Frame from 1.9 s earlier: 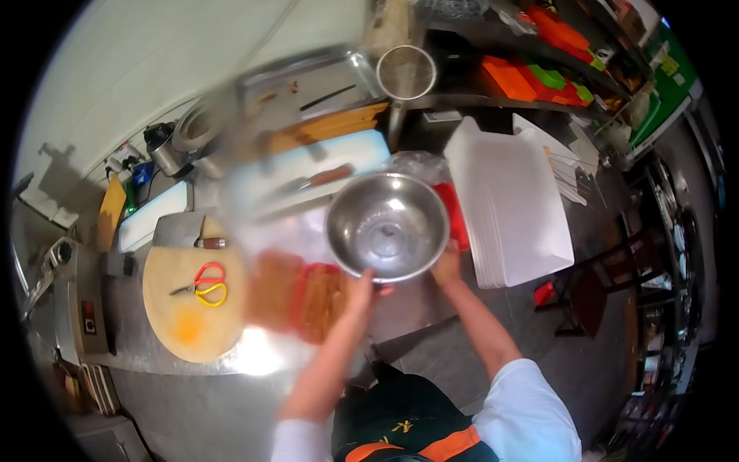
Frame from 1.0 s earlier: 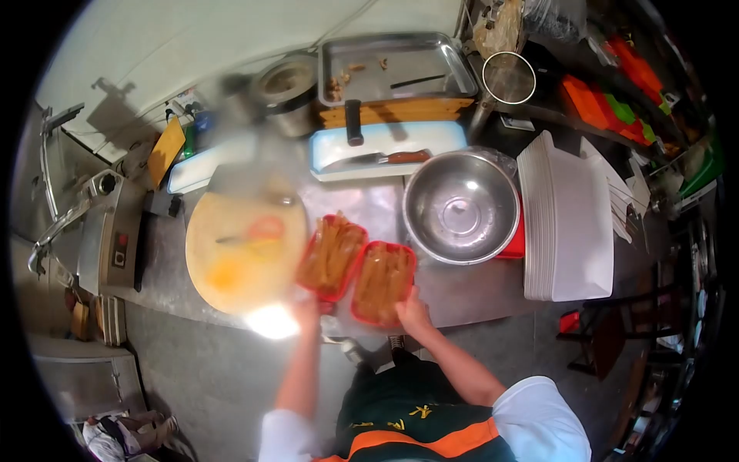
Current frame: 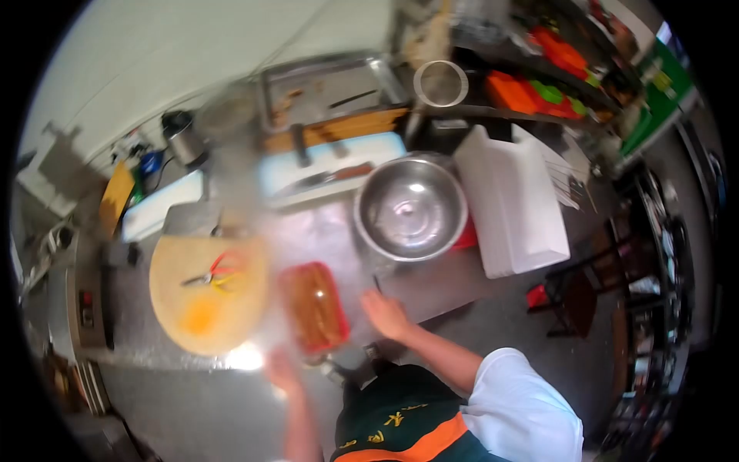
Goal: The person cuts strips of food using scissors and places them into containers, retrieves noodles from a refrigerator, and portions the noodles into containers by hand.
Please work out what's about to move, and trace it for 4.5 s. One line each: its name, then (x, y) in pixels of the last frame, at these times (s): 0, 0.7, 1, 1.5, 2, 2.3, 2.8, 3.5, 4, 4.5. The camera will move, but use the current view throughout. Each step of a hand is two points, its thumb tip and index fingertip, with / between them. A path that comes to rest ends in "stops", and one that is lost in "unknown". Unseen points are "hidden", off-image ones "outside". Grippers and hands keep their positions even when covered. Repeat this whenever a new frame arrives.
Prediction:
red plastic tray: (465, 236) (460, 270) (461, 296) (450, 257) stops
red plastic tray: hidden hidden (562, 104) (562, 104) (560, 99) (582, 137) (571, 170) (556, 263) outside (140, 373)
red plastic tray: hidden hidden (569, 107) (569, 107) (569, 107) (569, 107) (567, 102) (600, 125) (280, 426) (126, 342)
left hand: (281, 347)/(281, 347) (396, 272)/(396, 276) (452, 302)/(450, 301) (444, 272)/(437, 272) (551, 175)/(538, 171) (585, 144)/(570, 150) (573, 182)/(557, 166) (552, 284)/(533, 266) outside (135, 376)/(134, 373)
right hand: (368, 299)/(373, 291) (456, 311)/(447, 302) (470, 337)/(464, 330) (577, 161)/(578, 156) (567, 114)/(567, 110) (594, 166)/(592, 157) (563, 117)/(565, 107) (600, 153)/(602, 148) (325, 422)/(316, 413) (146, 365)/(143, 361)

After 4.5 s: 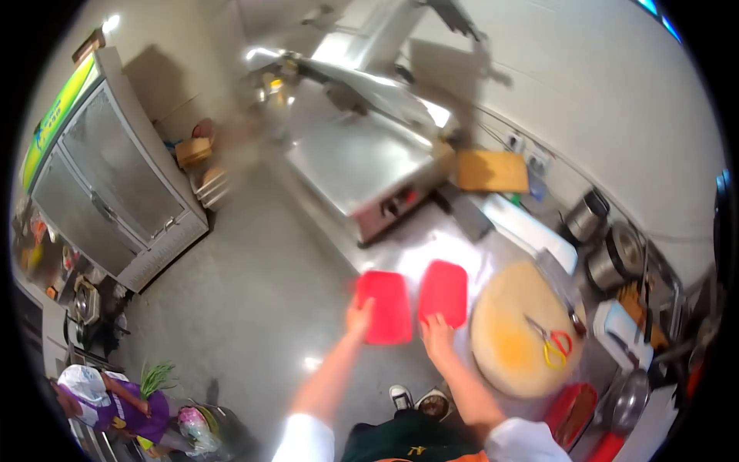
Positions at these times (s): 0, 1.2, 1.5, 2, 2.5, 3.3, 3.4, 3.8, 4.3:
red plastic tray: (383, 307) (399, 265) stops
stainless steel refrigerator door: hidden (251, 134) (251, 129) (236, 159) (248, 184) (297, 258) (297, 260) (293, 263) (301, 266)
clear plastic bag of noodles: hidden hidden hidden (308, 181) (308, 181) (308, 181) (308, 181) (308, 181) (328, 195)
left hand: (369, 299)/(366, 293) (182, 225)/(182, 229) (184, 195)/(184, 197) (217, 159)/(218, 160) (257, 179)/(261, 180) (319, 178)/(320, 180) (321, 170)/(322, 171) (309, 168)/(312, 166) (331, 190)/(332, 187)
right hand: (423, 323)/(427, 318) (234, 130)/(241, 124) (245, 116)/(253, 115) (194, 173)/(195, 177) (189, 195)/(188, 199) (170, 246)/(170, 249) (170, 246)/(170, 249) (166, 242)/(167, 246) (163, 241)/(163, 246)

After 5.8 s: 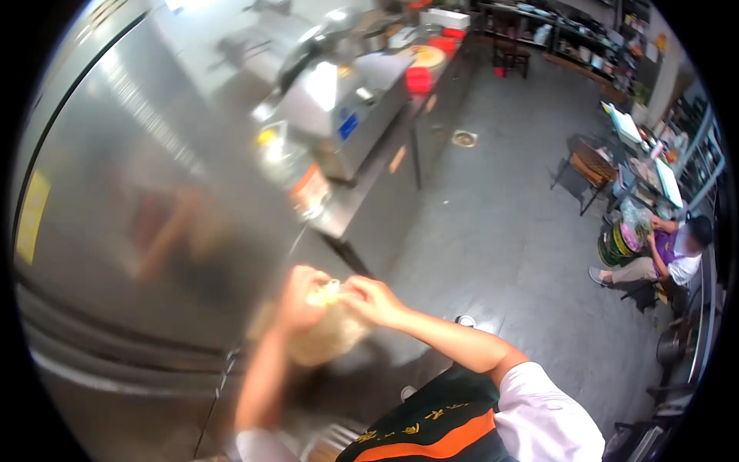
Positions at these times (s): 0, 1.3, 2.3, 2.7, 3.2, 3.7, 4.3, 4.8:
clear plastic bag of noodles: (323, 329) (470, 56) (425, 42) (428, 40) (430, 41) (429, 42) stops
left hand: (317, 300)/(325, 285) (470, 49)/(471, 49) (418, 46)/(418, 45) (417, 43)/(416, 41) (419, 43)/(419, 42) (420, 44)/(418, 44) (410, 51)/(415, 54) (420, 60)/(416, 59)
right hand: (345, 299)/(349, 293) (476, 43)/(477, 40) (426, 34)/(429, 35) (421, 39)/(420, 39) (424, 40)/(423, 38) (421, 41)/(420, 39) (427, 40)/(423, 39) (425, 35)/(424, 35)

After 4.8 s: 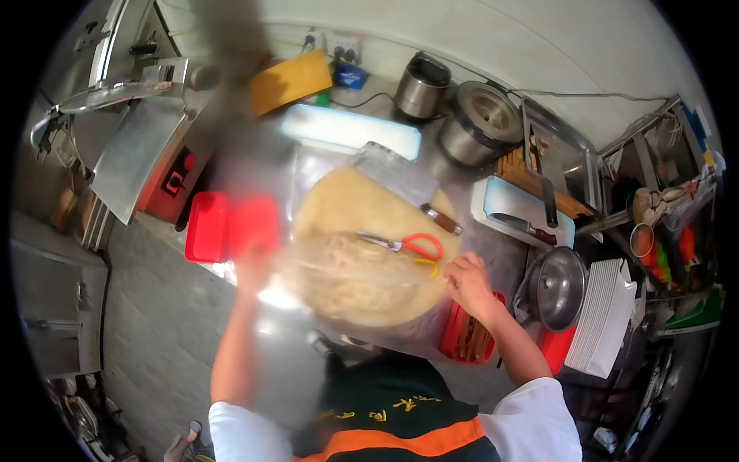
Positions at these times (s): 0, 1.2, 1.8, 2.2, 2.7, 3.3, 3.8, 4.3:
clear plastic bag of noodles: (352, 277) (344, 280) (348, 269) (338, 273) (350, 290) (363, 282) (369, 287) (369, 287)
bunch of thick white noodles: hidden hidden hidden hidden (372, 261) (351, 270) (340, 240) (370, 217)
left hand: (273, 253)/(270, 243) (311, 298)/(311, 278) (325, 307)/(306, 269) (323, 307)/(310, 270) (347, 300)/(318, 246) (319, 276)/(323, 264) (325, 251)/(321, 241) (363, 256)/(328, 191)
right hand: (446, 282)/(442, 276) (363, 298)/(360, 283) (400, 262)/(382, 241) (360, 290)/(352, 272) (399, 228)/(394, 214) (373, 283)/(369, 268) (344, 253)/(341, 221) (381, 188)/(374, 192)

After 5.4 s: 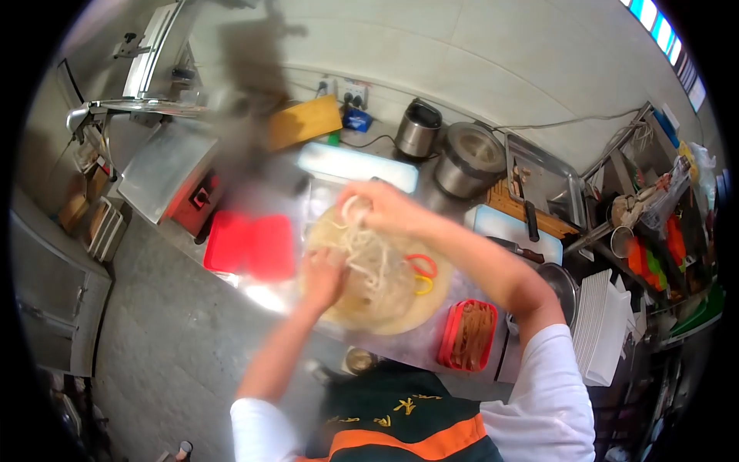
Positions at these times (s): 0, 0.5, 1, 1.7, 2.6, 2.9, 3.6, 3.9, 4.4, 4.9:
bunch of thick white noodles: (363, 237) (394, 154) (394, 82) (459, 77) (207, 123) (232, 196) (258, 243) (259, 244) (253, 239) (256, 237)
left hand: (343, 270)/(344, 261) (396, 127)/(397, 110) (411, 208)/(395, 153) (368, 132)/(370, 147) (190, 104)/(213, 95) (234, 191)/(243, 186) (253, 267)/(240, 259) (263, 292)/(245, 280) (237, 260)/(236, 253) (264, 250)/(257, 237)
right hand: (347, 217)/(344, 204) (364, 165)/(357, 132) (381, 6)/(367, 6) outside (191, 107)/(192, 104) (223, 192)/(225, 181) (270, 246)/(273, 230) (267, 215)/(263, 206) (266, 214)/(269, 218) (275, 229)/(271, 220)

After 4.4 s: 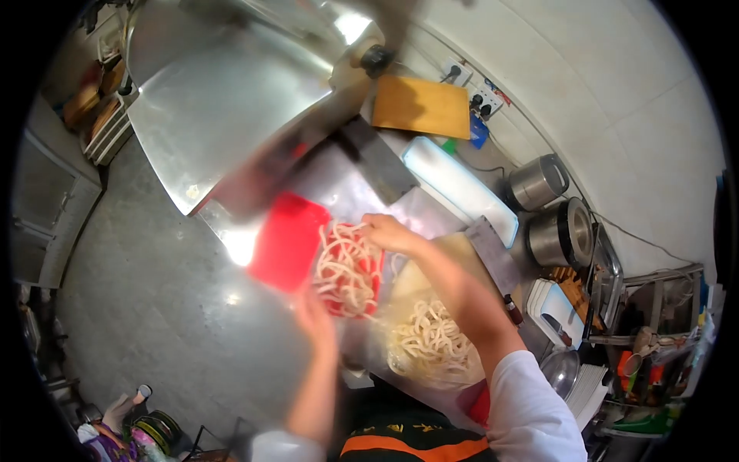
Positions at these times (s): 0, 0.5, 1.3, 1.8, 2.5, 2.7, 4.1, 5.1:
bunch of thick white noodles: (345, 269) (345, 262) (350, 288) (370, 271) (370, 278) (370, 278) (380, 280) (372, 254)
single white noodle strand: (398, 263) (398, 263) (398, 263) (415, 253) (418, 243) (430, 221) hidden hidden
left hand: (312, 290)/(311, 278) (350, 281)/(347, 262) (323, 297)/(312, 280) (362, 269)/(358, 267) (353, 289)/(348, 266) (328, 294)/(311, 277) (360, 263)/(355, 258) (355, 239)/(346, 225)
right hand: (364, 230)/(364, 234) (369, 252)/(367, 238) (356, 270)/(342, 262) (427, 253)/(423, 243) (451, 246)/(451, 242) (476, 234)/(471, 227) (391, 267)/(387, 266) (381, 252)/(387, 236)

